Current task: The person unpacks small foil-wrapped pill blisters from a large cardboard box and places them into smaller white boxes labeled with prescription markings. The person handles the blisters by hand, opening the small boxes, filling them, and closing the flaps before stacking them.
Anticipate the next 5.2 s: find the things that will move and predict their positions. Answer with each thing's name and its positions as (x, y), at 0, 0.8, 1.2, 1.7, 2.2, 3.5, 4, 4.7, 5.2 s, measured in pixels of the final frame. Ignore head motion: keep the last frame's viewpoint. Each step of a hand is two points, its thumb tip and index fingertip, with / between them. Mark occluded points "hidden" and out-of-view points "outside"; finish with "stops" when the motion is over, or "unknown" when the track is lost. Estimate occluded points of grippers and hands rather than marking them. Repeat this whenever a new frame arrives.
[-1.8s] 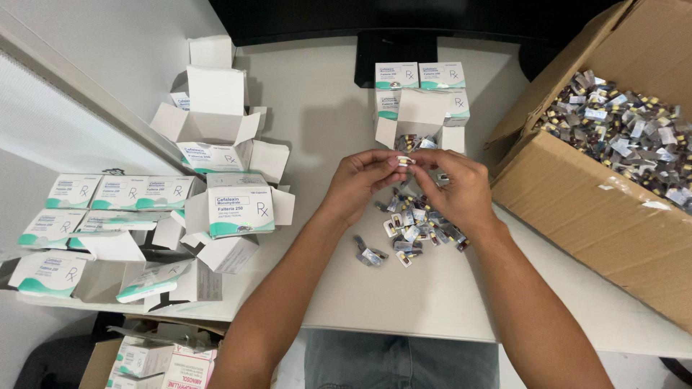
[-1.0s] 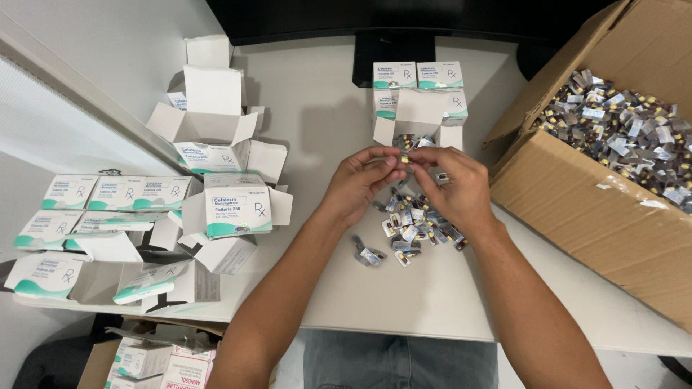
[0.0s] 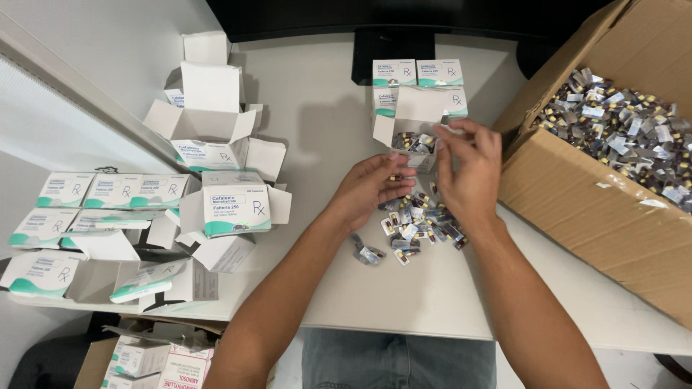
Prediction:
handful of foil capsule blisters: hidden (405, 218) (414, 220) (396, 189) (397, 176) (393, 178) (395, 172) stops
left hand: (394, 155)/(408, 161) (421, 192)/(402, 180) (418, 250)/(433, 210) (403, 201)/(406, 192) (407, 185)/(413, 173) (393, 171)/(405, 165) (393, 166)/(404, 160) (397, 169)/(405, 164) (396, 176)/(408, 164)
right hand: (442, 145)/(435, 127) (434, 152)/(433, 134) (440, 143)/(439, 132) (439, 143)/(439, 134) (408, 175)/(411, 164) (403, 180)/(404, 161) (409, 173)/(409, 156) (406, 177)/(401, 160) (424, 155)/(425, 141)

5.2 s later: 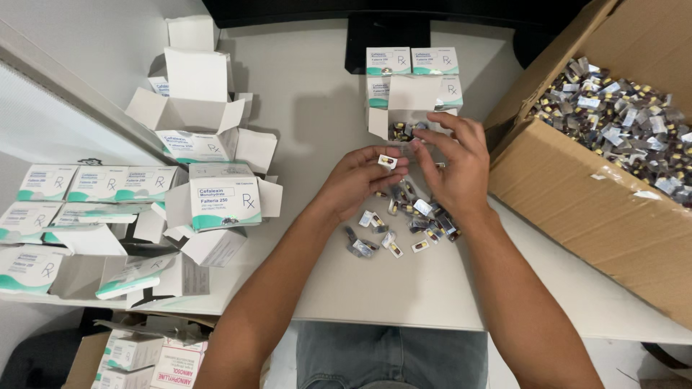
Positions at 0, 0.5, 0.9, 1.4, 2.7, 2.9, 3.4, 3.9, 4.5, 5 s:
handful of foil capsule blisters: hidden hidden hidden (397, 187) (389, 159) (390, 156) (389, 159) (380, 155) (392, 167) (387, 163)
foil capsule blister: hidden hidden hidden hidden hidden (397, 151) (425, 125) hidden hidden hidden
foil capsule blister: hidden hidden hidden hidden hidden hidden hidden (393, 149) (431, 127) hidden
left hand: (387, 166)/(399, 153) (392, 160)/(401, 142) (392, 166)/(385, 142) (419, 195)/(401, 161) (387, 155)/(392, 149) (390, 154)/(394, 149) (387, 155)/(389, 147) (380, 149)/(381, 145) (391, 158)/(395, 156) (387, 152)/(390, 153)
right hand: (415, 144)/(417, 130) (408, 158)/(409, 144) (415, 151)/(411, 122) (437, 135)/(431, 112) (399, 160)/(396, 140) (401, 157)/(402, 142) (430, 132)/(437, 126) (398, 161)/(393, 148) (428, 133)/(431, 114) (404, 158)/(401, 150)

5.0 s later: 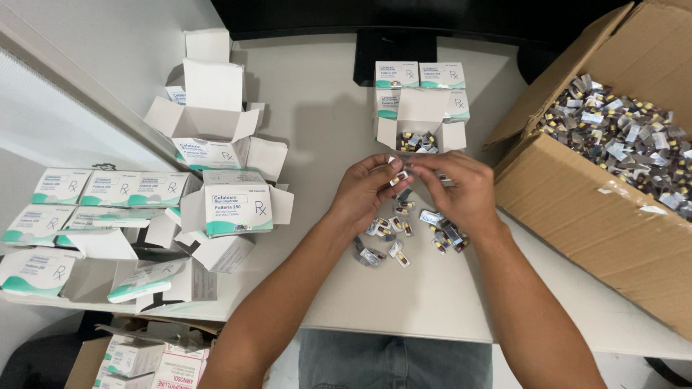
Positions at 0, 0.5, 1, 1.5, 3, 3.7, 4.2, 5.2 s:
handful of foil capsule blisters: hidden hidden hidden (389, 224) (389, 224) (388, 234) (386, 241) (402, 223)
left hand: (397, 162)/(399, 163) (392, 162)/(395, 165) (388, 162)/(393, 164) (401, 175)/(408, 169) (394, 178)/(402, 166) (440, 234)/(430, 182) (401, 219)/(408, 213) (399, 229)/(412, 220)
right hand: (415, 168)/(413, 161) (402, 178)/(406, 153) (402, 192)/(406, 176) (421, 162)/(419, 141) (423, 161)/(419, 134) (440, 146)/(458, 111) (435, 152)/(442, 125) (431, 156)/(431, 138)

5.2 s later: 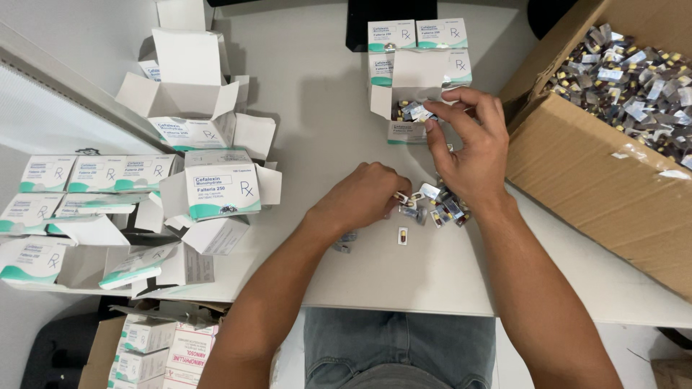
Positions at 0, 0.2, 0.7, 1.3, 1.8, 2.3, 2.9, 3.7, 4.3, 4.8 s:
handful of foil capsule blisters: (400, 198) (395, 189) (390, 127) (394, 138) (382, 147) (391, 154) (396, 149) hidden hidden hidden
handful of foil capsule blisters: hidden hidden hidden hidden hidden hidden (394, 200) (394, 200) (413, 200) (395, 170)
left hand: (397, 204)/(410, 194) (393, 199)/(403, 191) (385, 130)/(391, 116) (393, 134)/(392, 129) (405, 147)/(391, 137) (389, 128)/(394, 145) (391, 146)/(393, 138) (418, 205)/(412, 158) (412, 207)/(416, 199) (408, 155)/(408, 151)
right hand: (429, 124)/(428, 104) (428, 123)/(426, 106) (389, 163)/(397, 134) (402, 144)/(405, 124) (402, 147)/(403, 125) (422, 121)/(423, 111) (431, 114)/(443, 110) (439, 112)/(457, 105) (435, 116)/(436, 100) (427, 118)/(424, 103)

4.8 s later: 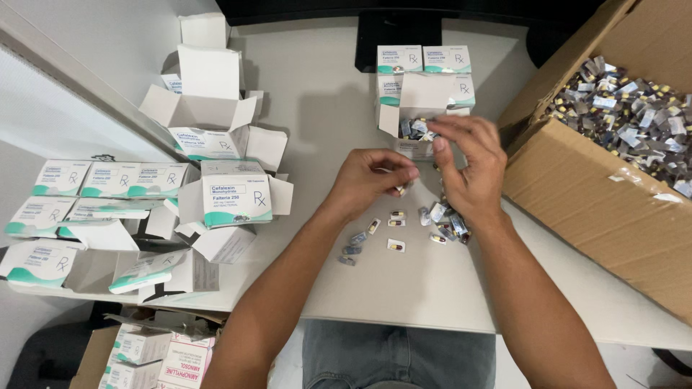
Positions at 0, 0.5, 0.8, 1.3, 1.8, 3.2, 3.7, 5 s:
handful of foil capsule blisters: (401, 186) (409, 155) (408, 153) (405, 157) (396, 169) hidden hidden hidden
handful of foil capsule blisters: (397, 218) (397, 218) (397, 218) (397, 218) (397, 218) (397, 218) (401, 205) (394, 187)
left hand: (413, 172)/(413, 168) (399, 155)/(404, 150) (395, 151)/(400, 147) (400, 152)/(408, 155) (397, 148)/(409, 155) (411, 235)/(409, 167) (400, 215)/(405, 207) (387, 189)/(397, 184)
right hand: (433, 137)/(431, 124) (409, 159)/(410, 139) (420, 153)/(421, 134) (407, 163)/(406, 142) (430, 143)/(432, 132) (435, 141)/(434, 123) (436, 142)/(435, 127) (414, 189)/(403, 183)

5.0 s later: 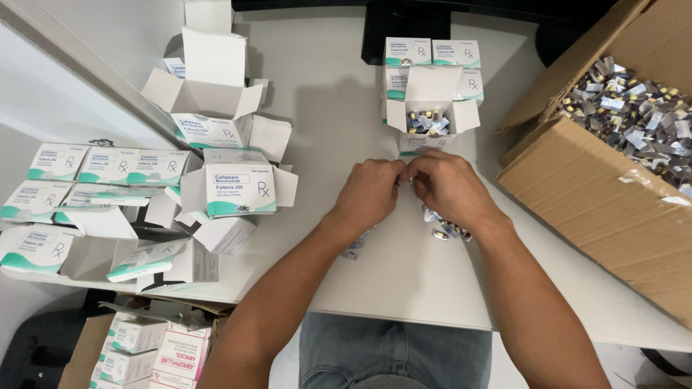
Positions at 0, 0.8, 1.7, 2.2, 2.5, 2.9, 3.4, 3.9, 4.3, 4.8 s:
handful of foil capsule blisters: (402, 182) hidden (410, 187) (392, 164) (390, 157) (398, 156) (400, 157) (401, 154) (401, 152) (415, 154)
foil capsule blister: hidden hidden hidden (402, 196) (405, 158) (413, 151) hidden hidden hidden hidden
left hand: (392, 184)/(401, 179) (393, 186)/(409, 178) (403, 186)/(409, 185) (400, 156)/(399, 148) (393, 147)/(392, 143) (397, 147)/(402, 146) (392, 140)/(403, 144) (396, 155)/(411, 145) (405, 153)/(416, 146) (407, 151)/(413, 139)
right hand: (419, 184)/(408, 178) (434, 144)/(430, 127) (431, 153)/(430, 140) (411, 200)/(404, 191) (421, 167)/(420, 158) (422, 155)/(419, 135) (428, 189)/(417, 180) (414, 170)/(416, 144) (433, 143)/(435, 132) (424, 160)/(421, 143)

